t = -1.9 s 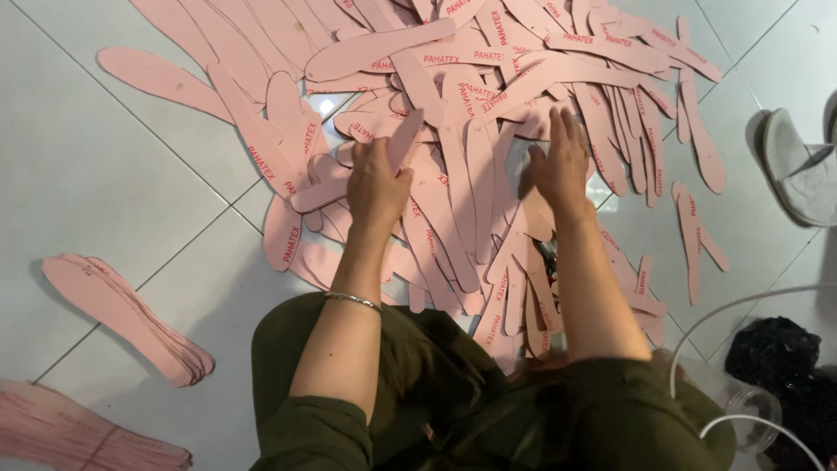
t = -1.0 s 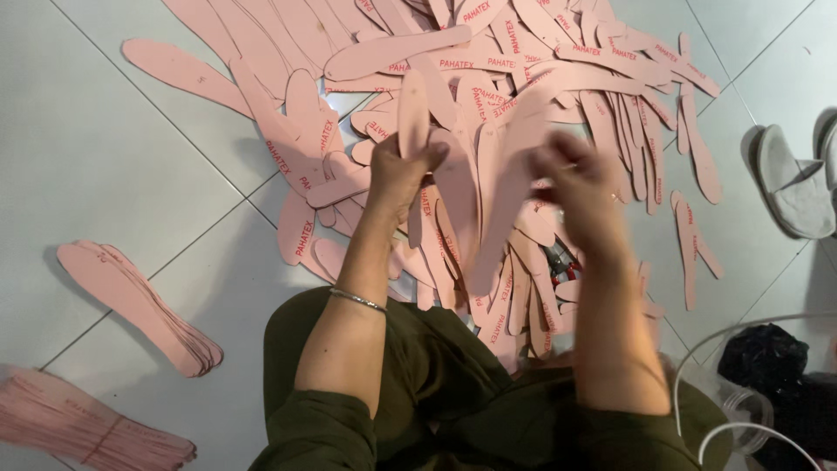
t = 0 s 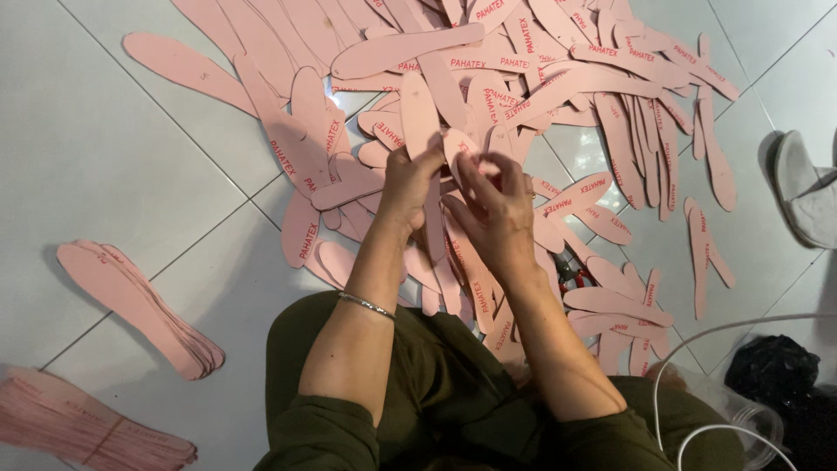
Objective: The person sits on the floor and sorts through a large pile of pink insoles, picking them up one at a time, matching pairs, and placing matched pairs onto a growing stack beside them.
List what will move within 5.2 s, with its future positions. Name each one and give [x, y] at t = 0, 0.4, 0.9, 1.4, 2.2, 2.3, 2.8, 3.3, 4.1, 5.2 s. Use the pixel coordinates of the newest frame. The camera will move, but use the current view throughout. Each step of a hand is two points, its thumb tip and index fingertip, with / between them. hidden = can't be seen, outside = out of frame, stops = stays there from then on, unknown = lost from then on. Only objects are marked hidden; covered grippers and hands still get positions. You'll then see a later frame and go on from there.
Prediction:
bunch of pink insoles: [424, 150] [417, 149] [424, 150] [427, 162] [428, 170] [438, 170] [418, 155] [417, 155] [398, 143] [425, 164]
pink insole: [473, 183] [476, 188] [485, 202] [453, 190] [447, 197] [459, 203] hidden hidden hidden hidden
pink insole: hidden hidden hidden hidden [535, 183] [525, 169] [475, 175] [473, 168] [428, 145] hidden
left hand: [444, 144]/[453, 140] [437, 135]/[438, 126] [447, 136]/[451, 130] [442, 150]/[440, 149] [431, 146]/[429, 146] [445, 147]/[447, 145] [438, 135]/[435, 126] [434, 134]/[437, 131] [407, 130]/[385, 147] [430, 142]/[424, 131]
right hand: [453, 195]/[464, 156] [475, 180]/[488, 152] [493, 167]/[491, 158] [485, 165]/[478, 159] [553, 170]/[542, 159] [539, 182]/[529, 172] [490, 193]/[490, 157] [493, 181]/[492, 171] [464, 133]/[456, 124] [573, 220]/[569, 211]

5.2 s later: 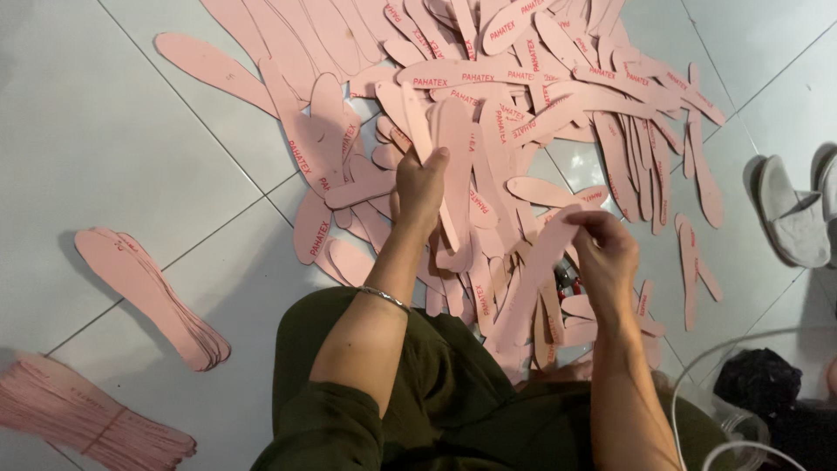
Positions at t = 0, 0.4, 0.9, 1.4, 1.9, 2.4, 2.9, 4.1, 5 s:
bunch of pink insoles: [438, 170] [486, 209] [495, 214] [472, 196] [450, 181] [451, 179] [452, 179] [495, 196] [590, 209]
pink insole: [536, 272] [522, 240] [531, 241] [529, 254] hidden hidden hidden hidden hidden
pink insole: [552, 195] [552, 195] [552, 195] [552, 195] [559, 198] [679, 190] [566, 197] [524, 202] hidden
left hand: [445, 149]/[439, 140] [506, 196]/[499, 188] [520, 216]/[516, 200] [491, 187]/[482, 175] [468, 167]/[463, 158] [469, 168]/[461, 159] [472, 167]/[466, 156] [520, 198]/[523, 196] [488, 197]/[476, 197]
right hand: [574, 226]/[571, 218] [555, 216]/[564, 195] [546, 213]/[546, 201] [546, 224]/[544, 202] [580, 245]/[612, 217] [694, 209]/[707, 204] [597, 207]/[602, 185] [543, 208]/[541, 186] [594, 204]/[599, 187]

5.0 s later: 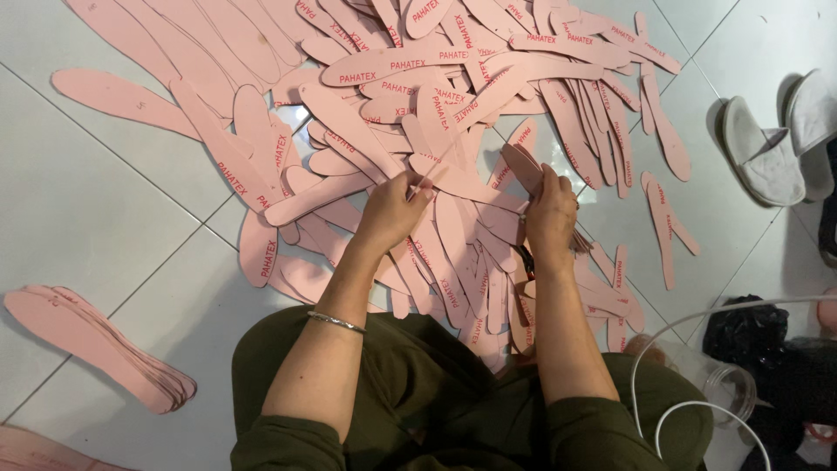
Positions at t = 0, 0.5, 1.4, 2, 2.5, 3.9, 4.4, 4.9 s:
bunch of pink insoles: [539, 186] [547, 177] [405, 191] [430, 214] [431, 196] [386, 171] [413, 184] [412, 185]
pink insole: [572, 136] [572, 136] [543, 145] [519, 181] [486, 173] [485, 191] [460, 180] [451, 178]
left hand: [430, 191]/[420, 191] [444, 209]/[427, 175] [411, 147]/[430, 150] [438, 189]/[462, 179] [442, 183]/[462, 171] [409, 157]/[405, 139] [442, 182]/[442, 160] [441, 181]/[442, 158]
right hand: [542, 181]/[544, 161] [550, 174]/[560, 146] [544, 158]/[566, 142] [525, 201]/[520, 184] [502, 196]/[496, 172] [509, 192]/[497, 188] [481, 202]/[489, 179] [473, 208]/[479, 182]

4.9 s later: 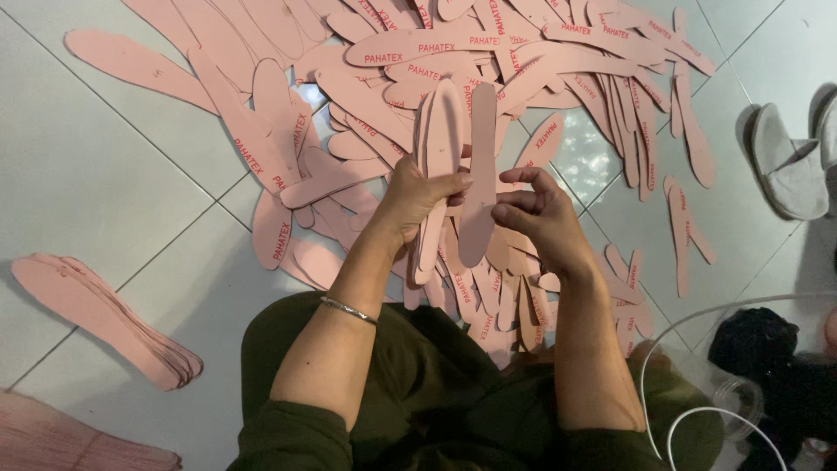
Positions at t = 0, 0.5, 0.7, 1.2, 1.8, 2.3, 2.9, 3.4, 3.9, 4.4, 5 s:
bunch of pink insoles: [438, 181] [383, 155] [369, 149] [432, 166] [431, 168] [431, 169] [453, 183] [455, 179] [387, 158] [387, 140] [388, 143]
pink insole: [479, 177] [658, 159] [602, 157] [514, 169] [556, 159] [523, 168] [515, 170] [489, 167] hidden hidden hidden
pink insole: hidden [441, 201] [441, 201] [455, 192] [473, 175] [472, 175] [461, 183] hidden hidden hidden hidden
handful of pink insoles: [626, 131] [626, 131] [626, 131] [626, 131] [626, 131] [626, 131] [626, 131] [626, 131] [626, 131] [613, 70] [580, 86]
left hand: [468, 179]/[470, 155] [404, 135]/[398, 116] [397, 140]/[389, 117] [447, 182]/[429, 177] [466, 171]/[465, 153] [467, 172]/[464, 162] [481, 174]/[482, 165] [477, 157]/[498, 170] [377, 117]/[390, 120] [383, 101]/[390, 105] [386, 101]/[397, 102]
right hand: [499, 208]/[506, 182] [628, 184]/[634, 161] [581, 183]/[581, 156] [498, 199]/[511, 191] [515, 178]/[509, 161] [481, 191]/[481, 186] [473, 196]/[472, 191] [461, 199]/[457, 195] [553, 152]/[583, 118] [584, 93]/[607, 3] [593, 115]/[603, 87]

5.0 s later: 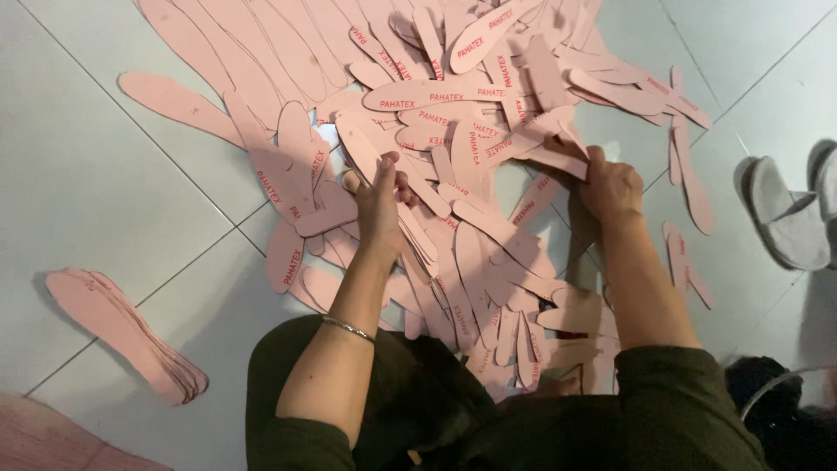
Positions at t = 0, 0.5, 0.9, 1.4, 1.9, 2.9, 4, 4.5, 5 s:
bunch of pink insoles: [387, 194] [257, 370] outside outside outside outside [403, 447] [403, 451] outside
handful of pink insoles: [569, 147] [634, 310] hidden hidden hidden hidden hidden hidden hidden
pink insole: hidden hidden hidden hidden hidden [494, 302] [494, 302] [478, 304] [462, 370]
left hand: [387, 157]/[397, 157] [297, 350]/[298, 335] outside outside unknown
right hand: [581, 173]/[590, 148] [628, 326]/[660, 244] outside outside outside/[614, 460] [505, 435]/[469, 438] [491, 453]/[479, 445] [490, 390]/[493, 361] outside/[475, 469]

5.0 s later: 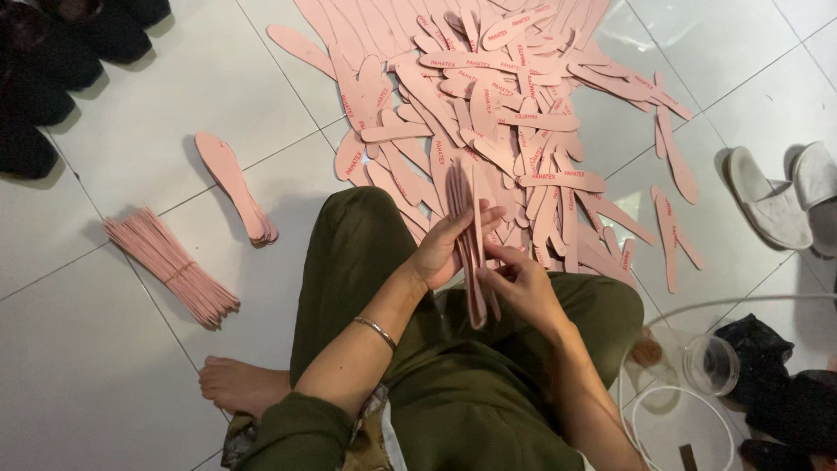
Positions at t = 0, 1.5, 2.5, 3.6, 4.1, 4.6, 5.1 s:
bunch of pink insoles: [467, 242] [420, 231] [427, 236] [427, 237] [433, 241] [434, 242] [442, 237]
pink insole: hidden [488, 205] [485, 182] hidden hidden hidden hidden
pink insole: hidden hidden hidden [501, 231] [473, 227] [479, 224] [489, 234]
left hand: [466, 208]/[488, 203] [427, 202]/[426, 190] [437, 209]/[437, 195] [438, 211]/[437, 196] [451, 215]/[447, 201] [451, 219]/[449, 203] [463, 223]/[458, 202]
right hand: [483, 272]/[485, 244] [480, 246]/[501, 216] [495, 214]/[500, 201] [493, 256]/[512, 214] [525, 231]/[529, 211] [502, 235]/[505, 210] [517, 242]/[509, 232]

